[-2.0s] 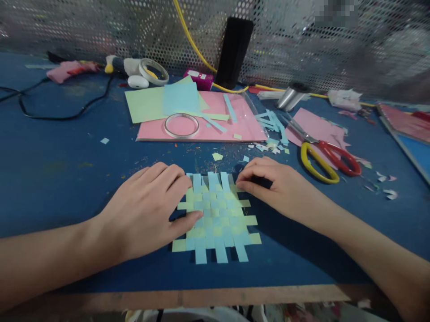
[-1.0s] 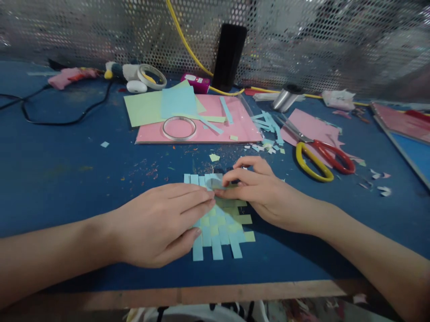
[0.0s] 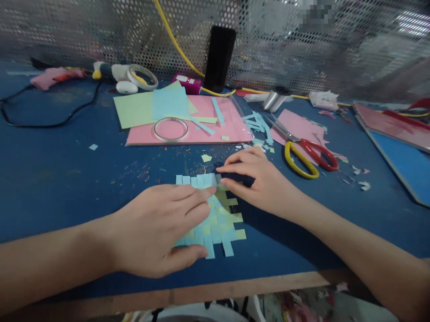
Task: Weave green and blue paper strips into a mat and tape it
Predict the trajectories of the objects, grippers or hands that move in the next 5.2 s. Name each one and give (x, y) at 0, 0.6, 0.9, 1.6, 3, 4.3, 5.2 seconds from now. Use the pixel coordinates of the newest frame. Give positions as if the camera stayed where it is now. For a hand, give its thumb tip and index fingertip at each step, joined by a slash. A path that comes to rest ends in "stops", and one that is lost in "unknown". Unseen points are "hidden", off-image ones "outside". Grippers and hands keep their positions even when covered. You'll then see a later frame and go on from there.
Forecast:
thin roll of tape: (171, 130) (171, 130) (171, 130) (171, 130) (176, 127) (202, 119) (157, 115)
left hand: (206, 247)/(205, 216) (213, 238)/(204, 213) (211, 238)/(203, 214) (210, 240)/(199, 215) (174, 143)/(175, 145) (205, 133)/(214, 134) (204, 207)/(211, 197)
right hand: (225, 178)/(217, 170) (226, 186)/(225, 193) (232, 190)/(219, 195) (245, 188)/(230, 192) (227, 163)/(220, 165) (220, 136)/(208, 145) (236, 176)/(235, 179)

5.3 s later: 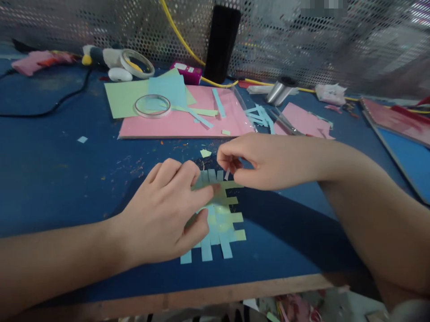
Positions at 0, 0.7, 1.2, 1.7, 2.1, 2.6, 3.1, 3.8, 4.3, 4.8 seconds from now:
left hand: (201, 207)/(205, 198) (199, 207)/(204, 199) (198, 208)/(208, 195) (199, 209)/(207, 196) (199, 209)/(203, 201) (199, 209)/(204, 199) (198, 209)/(202, 203) (200, 211)/(217, 192) (199, 209)/(216, 192) (195, 203)/(214, 186)
right hand: (235, 174)/(235, 176) (230, 176)/(226, 178) (225, 177)/(221, 176) (227, 174)/(226, 181) (222, 176)/(227, 187) (223, 177)/(224, 187) (224, 180)/(227, 188) (244, 139)/(234, 140) (233, 177)/(219, 174) (229, 182)/(223, 183)

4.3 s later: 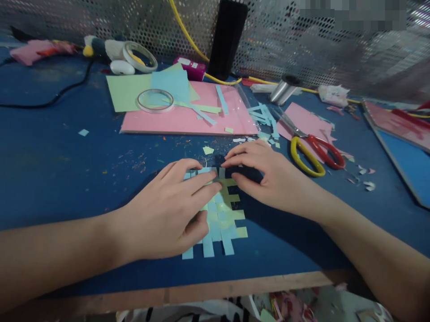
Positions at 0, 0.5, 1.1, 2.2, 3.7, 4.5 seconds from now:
woven green and blue paper mat: (208, 211) (207, 211) (207, 211) (203, 211) (204, 213) (219, 186)
left hand: (201, 206)/(218, 189) (198, 199)/(216, 183) (199, 197)/(218, 183) (171, 157)/(172, 152) (181, 181)/(161, 197) unknown
right hand: (236, 175)/(221, 172) (232, 180)/(225, 180) (233, 180)/(224, 183) (245, 180)/(229, 191) (228, 192)/(226, 185) (234, 182)/(246, 177)

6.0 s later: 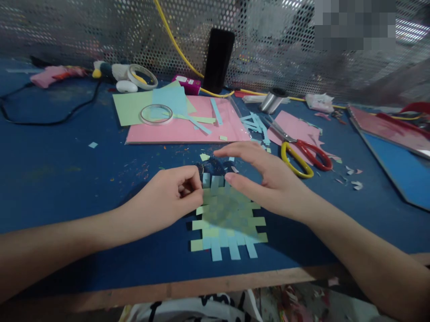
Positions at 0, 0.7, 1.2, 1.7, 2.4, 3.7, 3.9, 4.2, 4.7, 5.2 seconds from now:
left hand: (200, 193)/(193, 199) (207, 200)/(202, 199) (204, 200)/(201, 207) (195, 197)/(190, 200) (194, 199)/(191, 195) (195, 197)/(195, 198) (195, 197)/(197, 197) (195, 200)/(196, 197) (194, 200)/(191, 198) (194, 199)/(191, 199)
right hand: (225, 176)/(214, 158) (212, 181)/(212, 187) (218, 195)/(219, 205) (213, 202)/(208, 204) (209, 200)/(207, 201) (221, 191)/(206, 199) (221, 188)/(206, 197) (225, 187)/(211, 196) (221, 192)/(204, 196) (219, 195)/(205, 200)

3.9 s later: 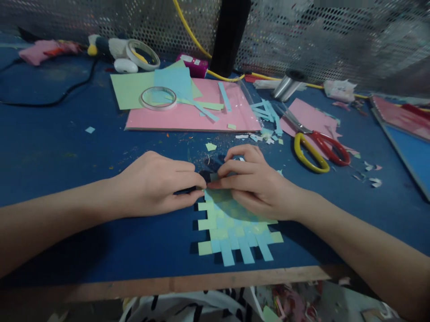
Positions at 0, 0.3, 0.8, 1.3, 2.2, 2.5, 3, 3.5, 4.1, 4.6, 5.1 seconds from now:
thin roll of tape: (159, 98) (159, 98) (159, 98) (159, 98) (159, 98) (158, 95) (209, 106) (210, 129) (204, 129) (161, 94) (160, 96)
left hand: (200, 190)/(202, 189) (200, 192)/(201, 189) (200, 193)/(195, 191) (199, 192)/(196, 191) (195, 178)/(196, 179) (155, 114)/(163, 105) (216, 126)/(215, 122) (220, 157)/(229, 153) (213, 154)/(216, 163) (169, 118)/(166, 129) (193, 203)/(206, 186)
right hand: (229, 181)/(212, 190) (234, 180)/(217, 189) (228, 185)/(210, 189) (226, 188)/(211, 192) (211, 181)/(202, 158) (225, 166)/(214, 151) (248, 127)/(234, 107) (245, 140)/(238, 123) (233, 151)/(229, 158) (229, 167)/(224, 169) (213, 166)/(207, 168)

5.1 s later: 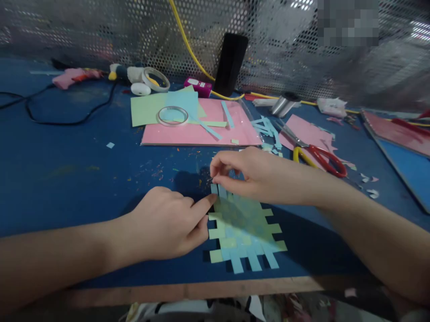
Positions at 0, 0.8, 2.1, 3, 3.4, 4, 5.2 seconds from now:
left hand: (204, 213)/(214, 197) (203, 215)/(214, 197) (203, 217)/(214, 199) (200, 217)/(209, 203) (201, 217)/(208, 206) (204, 204)/(205, 188) (213, 209)/(212, 191)
right hand: (222, 180)/(216, 181) (221, 182)/(222, 192) (219, 189)/(219, 196) (216, 187)/(217, 191) (214, 188)/(218, 191) (255, 164)/(238, 170) (230, 211)/(227, 209)

